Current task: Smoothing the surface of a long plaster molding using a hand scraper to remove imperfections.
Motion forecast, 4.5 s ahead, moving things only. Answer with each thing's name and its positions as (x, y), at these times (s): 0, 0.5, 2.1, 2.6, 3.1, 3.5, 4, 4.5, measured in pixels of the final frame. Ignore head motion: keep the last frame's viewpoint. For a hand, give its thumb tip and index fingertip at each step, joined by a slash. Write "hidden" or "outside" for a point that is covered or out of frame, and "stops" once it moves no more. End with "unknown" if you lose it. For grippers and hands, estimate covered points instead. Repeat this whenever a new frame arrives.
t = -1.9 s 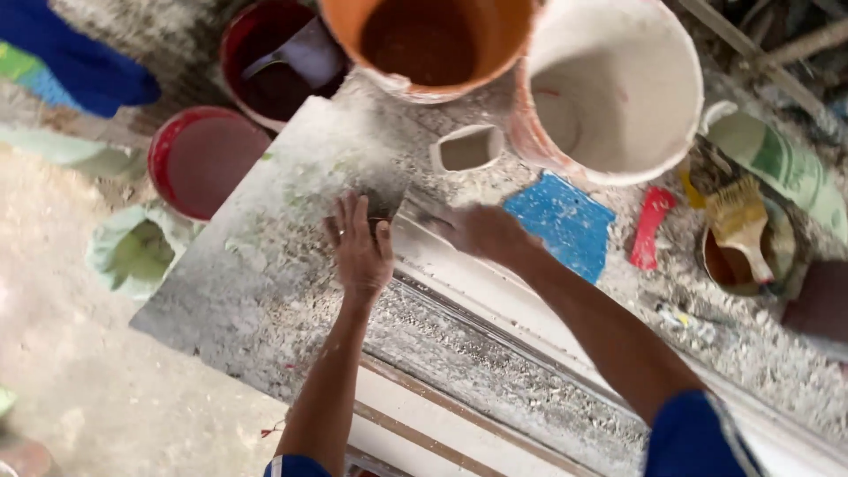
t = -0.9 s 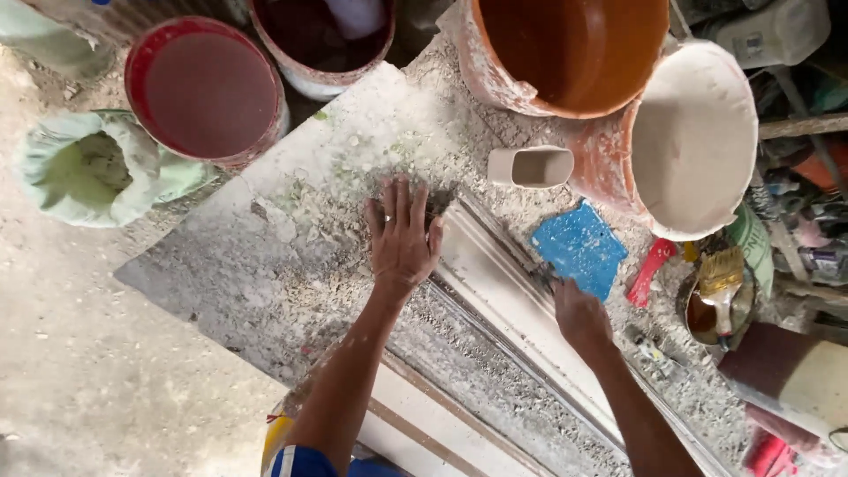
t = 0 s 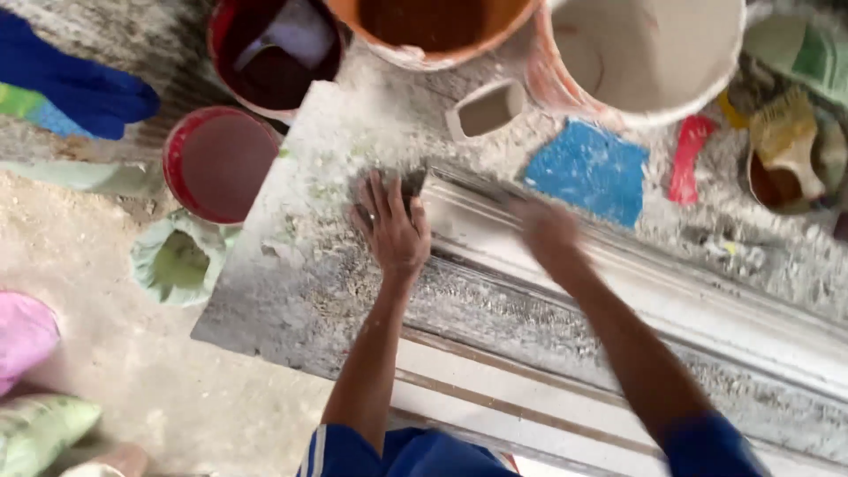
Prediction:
metal hand scraper: (527, 215) (471, 220) (580, 260) (630, 274) (556, 255) (840, 361) (736, 328) (739, 328)
left hand: (419, 205)/(396, 181) (414, 212)/(396, 184) (385, 178)/(378, 153) (355, 176)/(344, 146) (576, 235)/(581, 216) (602, 234)/(602, 212) (596, 241)/(600, 223) (780, 309)/(790, 294)
right hand: (536, 233)/(542, 231) (461, 198)/(463, 190) (573, 250)/(579, 248) (651, 266)/(640, 262) (604, 268)/(603, 265) (826, 328)/(799, 324) (756, 311)/(758, 313) (785, 322)/(789, 327)

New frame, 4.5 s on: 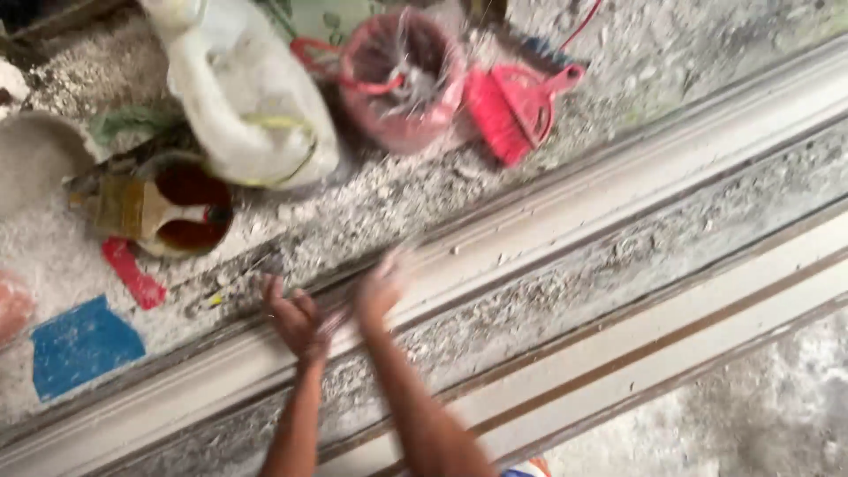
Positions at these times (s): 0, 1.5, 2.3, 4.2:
metal hand scraper: (364, 291) (542, 206) (592, 175) outside
left hand: (291, 295)/(274, 284) (473, 214)/(456, 201) (530, 183)/(518, 170) (758, 66)/(736, 60)
right hand: (406, 245)/(420, 241) (599, 144)/(606, 153) (631, 125)/(622, 138) outside

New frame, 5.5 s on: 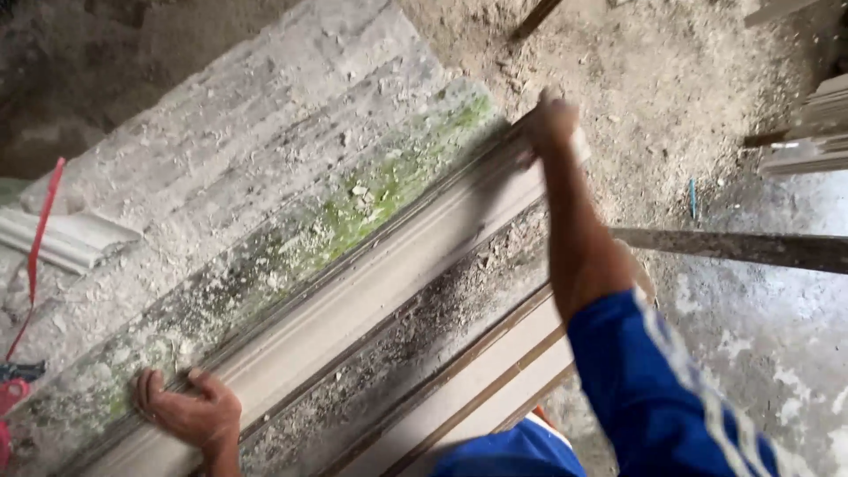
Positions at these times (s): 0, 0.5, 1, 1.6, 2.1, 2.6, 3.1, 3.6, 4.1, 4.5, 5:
metal hand scraper: (541, 130) (538, 140) (517, 154) (356, 280) (436, 231) (444, 228) (607, 121) (706, 44) (548, 144) (562, 123) (495, 135)
left hand: (183, 367)/(157, 368) (180, 376)/(156, 373) (184, 378)/(153, 379) (183, 380)/(143, 383) (172, 399)/(143, 397) (181, 390)/(151, 391) (192, 390)/(160, 389) (190, 389)/(156, 389) (219, 363)/(194, 370) (225, 358)/(198, 360) (226, 358)/(203, 363)
right hand: (540, 95)/(534, 114) (532, 106)/(524, 128) (508, 122)/(512, 135) (337, 284)/(335, 271) (433, 219)/(433, 225) (456, 234)/(427, 231) (591, 127)/(598, 129) (710, 50)/(657, 28) (555, 140)/(531, 147) (538, 152)/(513, 155) (482, 180)/(455, 186)

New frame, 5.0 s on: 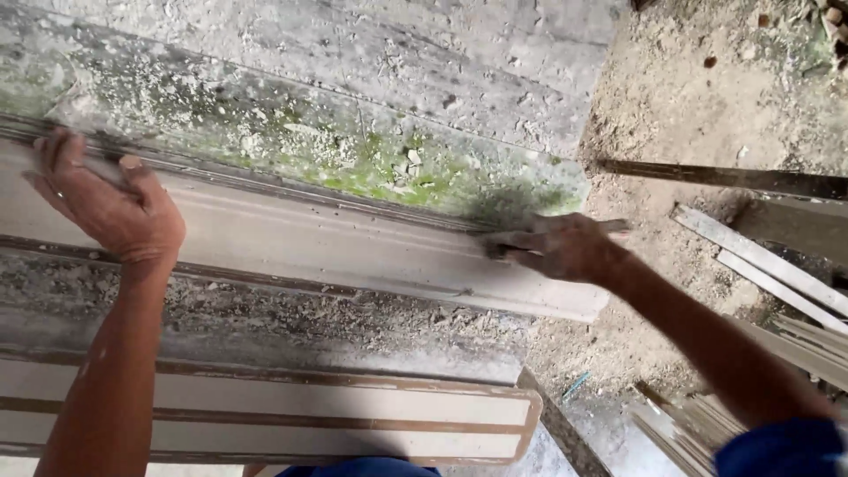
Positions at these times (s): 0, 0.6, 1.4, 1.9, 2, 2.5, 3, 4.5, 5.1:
metal hand scraper: (556, 237) (557, 251) (512, 252) (477, 254) (462, 250) (135, 167) (93, 152) outside hidden
left hand: (116, 161)/(85, 139) (107, 165)/(80, 140) (109, 165)/(61, 135) (101, 169)/(51, 134) (103, 169)/(57, 135) outside outside outside unknown
right hand: (508, 257)/(482, 236) (520, 267)/(496, 243) (469, 246)/(481, 231) (427, 268)/(438, 254) (402, 257)/(417, 238) (210, 230)/(212, 200) (21, 183)/(34, 160) outside unknown

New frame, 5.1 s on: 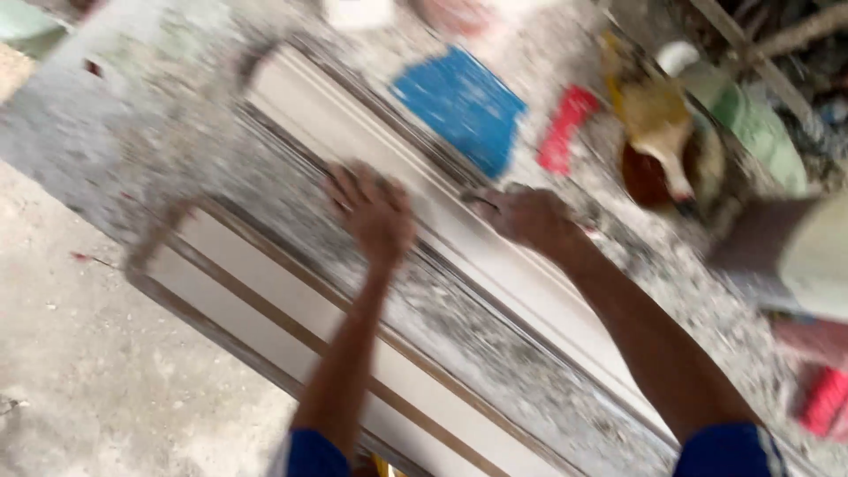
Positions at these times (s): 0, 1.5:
metal hand scraper: (517, 209) (464, 349)
left hand: (391, 183)/(355, 164) (476, 388)/(481, 360)
right hand: (476, 212)/(476, 192) (521, 302)/(499, 275)

